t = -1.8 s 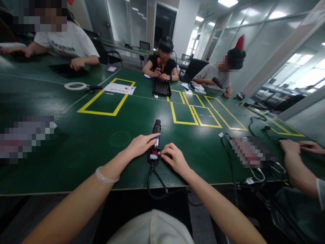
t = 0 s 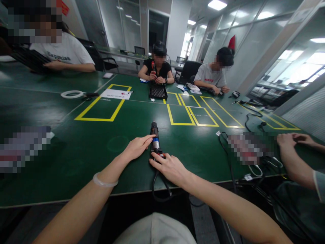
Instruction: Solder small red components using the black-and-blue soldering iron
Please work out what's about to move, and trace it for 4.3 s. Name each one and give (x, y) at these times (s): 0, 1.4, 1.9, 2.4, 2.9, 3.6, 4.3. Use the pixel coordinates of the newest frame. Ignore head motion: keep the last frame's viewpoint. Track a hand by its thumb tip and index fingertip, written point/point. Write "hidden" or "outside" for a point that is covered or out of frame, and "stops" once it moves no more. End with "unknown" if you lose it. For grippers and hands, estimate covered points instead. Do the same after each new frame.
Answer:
black-and-blue soldering iron: (156, 142) (217, 140) (217, 140) (217, 139) (211, 139) (159, 138) (151, 139)
left hand: (152, 139)/(156, 136) (153, 139)/(156, 139) (153, 140)/(156, 139) (153, 140)/(155, 139) (153, 141)/(156, 139) (150, 137)/(153, 132) (146, 134)/(150, 130)
right hand: (160, 165)/(150, 160) (225, 156)/(217, 146) (225, 157)/(226, 151) (221, 158)/(221, 145) (209, 157)/(206, 145) (157, 168)/(153, 152) (174, 160)/(170, 145)

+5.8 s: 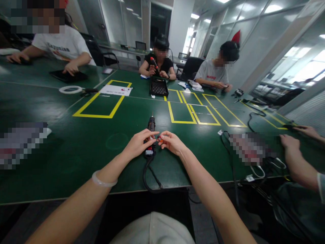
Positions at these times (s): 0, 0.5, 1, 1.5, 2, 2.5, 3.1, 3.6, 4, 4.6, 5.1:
black-and-blue soldering iron: (151, 136) (151, 136) (151, 136) (151, 136) (151, 136) (151, 136) (151, 136) (150, 136) (150, 136) (156, 136) (197, 136)
small red component: (159, 138) (160, 139) (160, 138) (162, 138) (159, 148) (156, 149) (154, 150) (152, 151) hidden hidden hidden
left hand: (156, 140)/(159, 134) (158, 141)/(158, 138) (157, 140)/(157, 137) (156, 139)/(158, 137) (151, 138)/(154, 134) (151, 138)/(155, 134) (150, 139)/(154, 134) (150, 139)/(154, 134) (143, 131)/(147, 126) (142, 129)/(145, 126) (144, 131)/(148, 130)
right hand: (160, 137)/(161, 137) (160, 138)/(160, 136) (159, 142)/(159, 137) (162, 137)/(162, 138) (161, 151)/(160, 149) (157, 151)/(155, 151) (160, 157)/(156, 152) (158, 161)/(155, 149) (142, 166)/(137, 149) (154, 159)/(151, 156) (198, 153)/(193, 152)

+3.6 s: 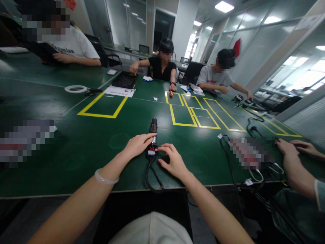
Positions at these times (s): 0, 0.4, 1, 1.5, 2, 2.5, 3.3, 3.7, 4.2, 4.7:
black-and-blue soldering iron: (153, 137) (153, 137) (158, 137) (198, 138) (221, 140) (223, 142) (221, 142) (220, 142) (213, 141) (177, 139)
left hand: (152, 139)/(157, 135) (147, 131)/(150, 127) (145, 129)/(148, 127) (147, 131)/(151, 131) (148, 133)/(151, 132) (149, 134)/(152, 134) stops
right hand: (161, 161)/(157, 149) (144, 165)/(140, 148) (156, 159)/(153, 156) (199, 155)/(194, 153) (224, 156)/(217, 149) (227, 157)/(229, 148) (225, 157)/(228, 148) (222, 156)/(223, 148) (211, 155)/(211, 150) (177, 156)/(175, 150)

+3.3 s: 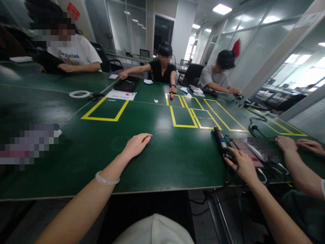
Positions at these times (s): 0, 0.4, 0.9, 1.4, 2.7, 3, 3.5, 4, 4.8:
black-and-blue soldering iron: (222, 142) (221, 143) (214, 142) (177, 140) (151, 138) stops
small red component: hidden hidden hidden hidden (235, 159) (236, 159) hidden hidden (157, 140)
right hand: (226, 158)/(229, 149) (223, 157)/(224, 149) (212, 156)/(212, 151) (177, 158)/(176, 152) (235, 159)/(236, 159) (239, 163)/(236, 159) (235, 159)/(234, 159) unknown

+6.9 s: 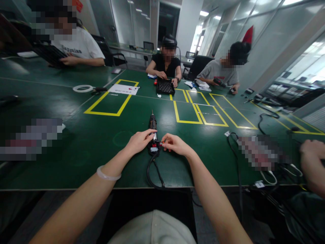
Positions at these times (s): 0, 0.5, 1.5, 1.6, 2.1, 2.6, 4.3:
black-and-blue soldering iron: (153, 134) (154, 134) (156, 134) (157, 134) (156, 133) (153, 132) (107, 108)
left hand: (153, 135)/(156, 132) (154, 137)/(157, 132) (159, 166)/(165, 145) (159, 168)/(165, 144) (163, 153)/(165, 144) (158, 150)/(160, 143) (104, 117)/(104, 115)
right hand: (162, 146)/(163, 144) (160, 148)/(161, 144) (165, 147)/(161, 137) (164, 147)/(161, 134) (163, 147)/(159, 134) (162, 144)/(161, 140) (163, 142)/(161, 143)

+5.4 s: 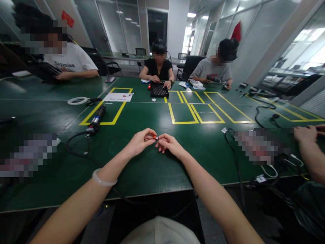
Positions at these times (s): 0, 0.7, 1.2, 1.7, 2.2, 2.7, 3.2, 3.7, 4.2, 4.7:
black-and-blue soldering iron: (96, 119) (96, 119) (96, 119) (96, 119) (96, 119) (96, 119) (98, 118) (102, 121) (148, 134) (153, 135)
small red component: (156, 138) (154, 141) (156, 142) (154, 141) (155, 140) (154, 140) (156, 140) (157, 140) (162, 140) (161, 146)
left hand: (157, 140)/(157, 136) (156, 144)/(155, 142) (156, 144)/(157, 141) (154, 144)/(156, 142) (154, 142)/(154, 139) (152, 139)/(153, 143) (107, 122)/(96, 118) (109, 131)/(104, 125) (153, 150)/(151, 134) (152, 155)/(155, 136)

